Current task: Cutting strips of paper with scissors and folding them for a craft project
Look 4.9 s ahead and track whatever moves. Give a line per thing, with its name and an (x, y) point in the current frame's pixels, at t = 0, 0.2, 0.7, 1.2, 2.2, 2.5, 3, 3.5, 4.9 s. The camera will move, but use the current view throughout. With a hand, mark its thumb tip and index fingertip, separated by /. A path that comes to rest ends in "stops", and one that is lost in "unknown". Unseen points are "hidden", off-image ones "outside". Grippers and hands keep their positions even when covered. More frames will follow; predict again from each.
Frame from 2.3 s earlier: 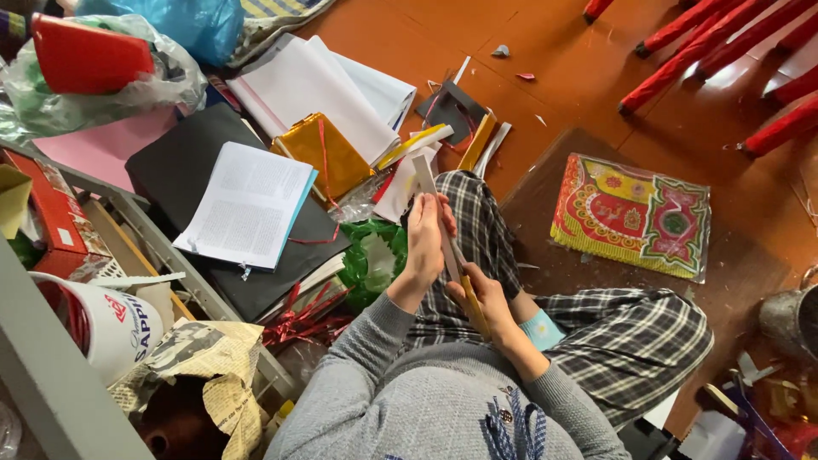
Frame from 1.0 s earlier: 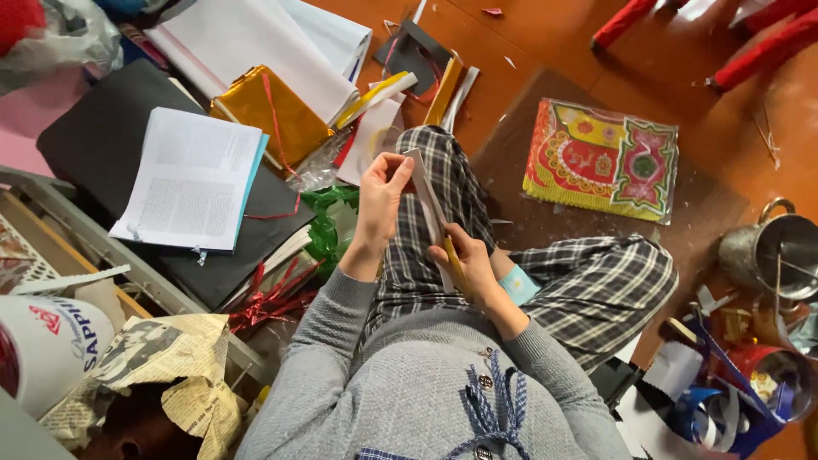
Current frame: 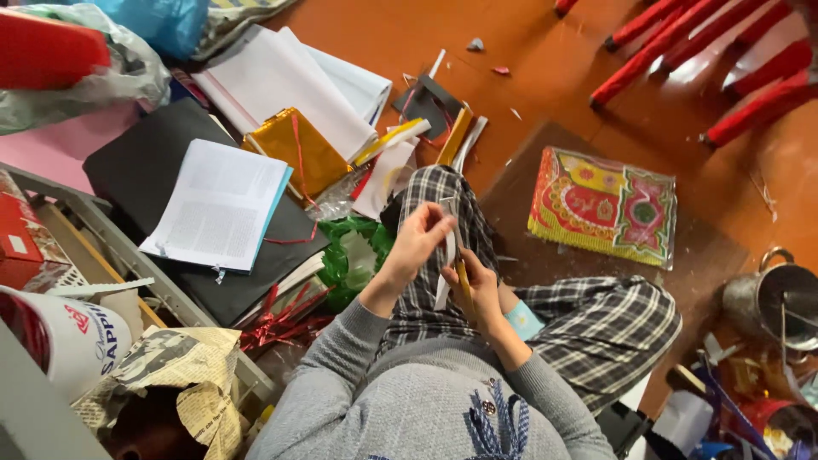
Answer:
gold-handled scissors: (461, 273) (468, 262) (462, 267) (443, 276) (447, 279) (449, 273) (452, 276) (451, 272) (459, 279)
silver-white paper strips: (447, 249) (451, 234) (428, 206) (418, 197) (431, 192) (430, 196) (429, 205) (431, 215) (445, 229)
left hand: (453, 220)/(450, 218) (462, 245)/(462, 242) (425, 191)/(441, 205) (405, 180)/(420, 186) (406, 180)/(427, 190) (418, 189)/(432, 202) (420, 183)/(434, 194) (423, 191)/(434, 206) (438, 197)/(434, 195)
right hand: (440, 270)/(445, 258) (451, 268)/(453, 261) (459, 276)/(444, 254) (433, 289)/(432, 262) (432, 287)/(441, 274) (427, 280)/(440, 261) (436, 280)/(447, 270) stops

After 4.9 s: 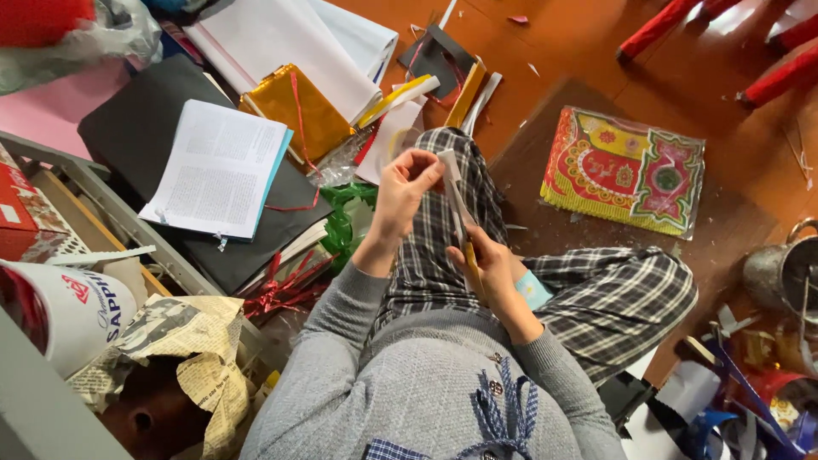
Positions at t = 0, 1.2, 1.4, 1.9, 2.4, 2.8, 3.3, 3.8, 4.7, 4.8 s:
gold-handled scissors: (468, 250) (469, 240) (470, 239) (467, 243) (560, 220) (640, 206) (618, 197) (611, 199) (602, 213) (601, 203)
silver-white paper strips: (454, 198) (464, 207) (465, 206) (460, 205) (484, 151) (589, 191) (489, 89) (481, 102) (491, 109) (491, 109)
left hand: (447, 163)/(442, 161) (455, 168)/(454, 169) (455, 168)/(453, 169) (446, 171)/(444, 172) (480, 163)/(479, 163) (571, 219)/(584, 205) (483, 117)/(479, 112) (489, 139)/(489, 141) (502, 225)/(497, 213) (501, 222)/(497, 215)
right hand: (449, 249)/(458, 235) (450, 243)/(458, 227) (452, 241)/(460, 227) (448, 244)/(458, 229) (534, 229)/(539, 207) (607, 211)/(620, 195) (603, 190)/(604, 185) (600, 188)/(599, 186) (602, 202)/(606, 200) (602, 194)/(610, 194)

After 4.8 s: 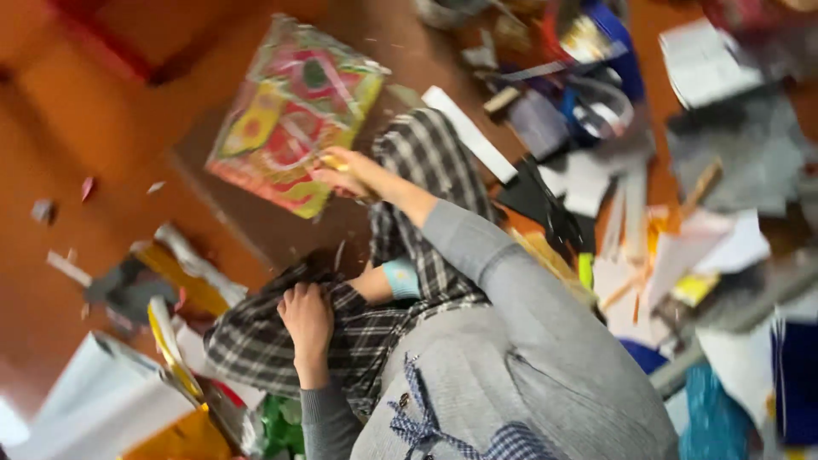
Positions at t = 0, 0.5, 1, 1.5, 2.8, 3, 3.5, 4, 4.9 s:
gold-handled scissors: (326, 160) (431, 84) (483, 128) (485, 140) stops
red paper strip with pale backing: (598, 160) (598, 160) (598, 160) (607, 154) (603, 155) (595, 149) (558, 92) (282, 353) (308, 403)
left hand: (328, 295)/(320, 296) (333, 281)/(328, 287) (342, 276)/(335, 275) (345, 275)/(338, 277) (339, 276)/(335, 280) (337, 277)/(333, 280) (337, 273)/(338, 269) (279, 369)/(278, 367) (300, 395)/(299, 391)
right hand: (313, 176)/(315, 159) (422, 109)/(419, 130) (477, 146)/(484, 117) (548, 163)/(550, 156) (641, 149)/(639, 147) (629, 137)/(640, 145) (562, 104)/(561, 105) (304, 340)/(300, 344) (292, 398)/(276, 370)

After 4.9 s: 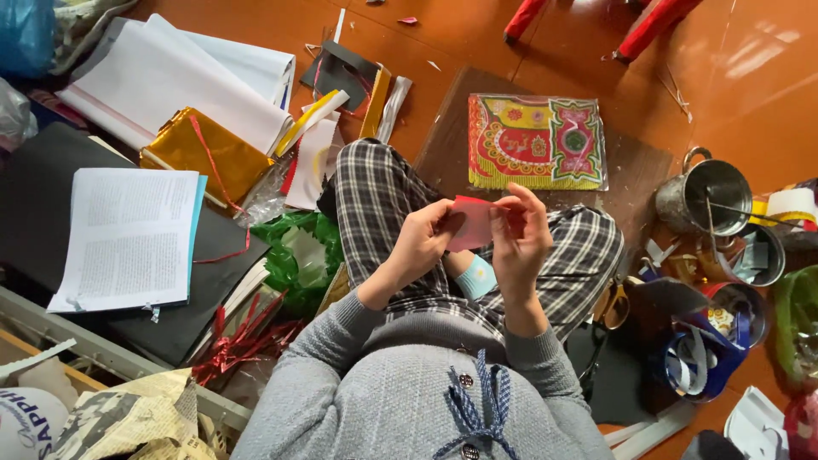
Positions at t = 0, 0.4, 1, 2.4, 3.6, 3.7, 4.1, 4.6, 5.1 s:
red paper strip with pale backing: (474, 222) (469, 236) (485, 201) (459, 260) (458, 248) (458, 249) (454, 250) (451, 260) (439, 240)
left hand: (465, 216)/(470, 213) (468, 241)/(471, 219) (410, 213)/(403, 184) (451, 277)/(464, 262) (456, 238)/(461, 246) (457, 237)/(461, 247) (452, 233)/(454, 250) (454, 247)/(453, 265) (448, 220)/(456, 228)
right hand: (492, 205)/(512, 185) (484, 224)/(482, 222) (556, 194)/(553, 200) (495, 224)/(483, 211) (455, 214)/(455, 215) (454, 215)/(453, 216) (453, 215)/(456, 219) (470, 205)/(475, 215) (465, 209)/(462, 216)

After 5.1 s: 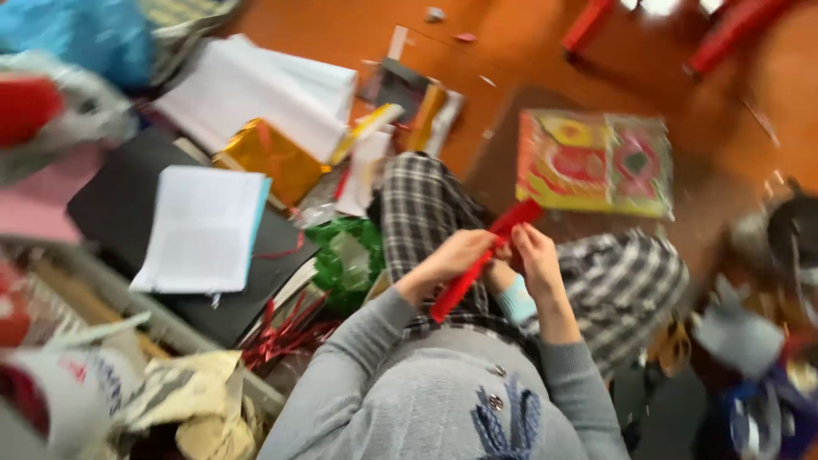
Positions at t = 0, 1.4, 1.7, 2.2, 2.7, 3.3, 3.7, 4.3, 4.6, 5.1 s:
gold-handled scissors: (671, 342) (671, 342) (671, 342) (671, 342) (687, 328) (496, 310) (484, 296) (472, 300) (471, 290) (476, 280)
red paper strip with pale backing: (483, 259) (536, 242) (583, 241) (479, 252) (480, 246) (436, 171) (424, 169) (416, 178) (422, 184) (441, 189)
left hand: (494, 240)/(502, 248) (498, 274)/(504, 288) (495, 286)/(503, 297) (495, 225)/(495, 222) (498, 218)/(499, 220) (427, 135)/(435, 133) (410, 141)/(432, 127) (411, 159)/(424, 162) (417, 163)/(430, 171) (434, 169)/(452, 180)
right hand: (512, 230)/(509, 237) (514, 241)/(519, 242) (567, 232)/(566, 239) (658, 270)/(664, 263) (664, 343)/(703, 333) (535, 330)/(469, 323) (522, 300)/(464, 305) (481, 309)/(456, 306) (480, 300)/(452, 293) (484, 297)/(464, 277)

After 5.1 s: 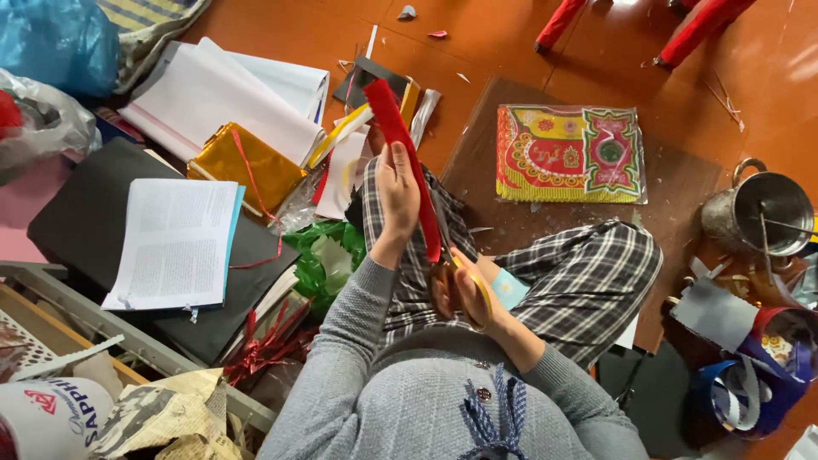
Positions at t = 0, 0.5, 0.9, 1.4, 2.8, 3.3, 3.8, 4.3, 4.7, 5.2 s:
gold-handled scissors: (450, 258) (462, 248) (453, 256) (464, 251) (515, 242) (471, 244) (443, 258) stops
red paper strip with pale backing: (406, 166) (439, 184) (427, 209) (443, 238) (474, 231) (408, 187) (409, 188) (393, 163) (399, 172) (407, 192)
left hand: (397, 145)/(418, 156) (436, 174)/(455, 179) (408, 146)/(429, 154) (441, 176)/(457, 189) (463, 210)/(484, 238) (404, 167)/(418, 160) (398, 169)/(415, 163) (386, 163)/(400, 151) stops
right hand: (457, 273)/(438, 256) (480, 247)/(440, 249) (453, 275)/(438, 251) (466, 246)/(451, 220) (480, 234)/(508, 215) (454, 261)/(459, 236) (428, 277)/(428, 250) (431, 276)/(426, 259) (433, 275)/(428, 254) (434, 267)/(434, 254)

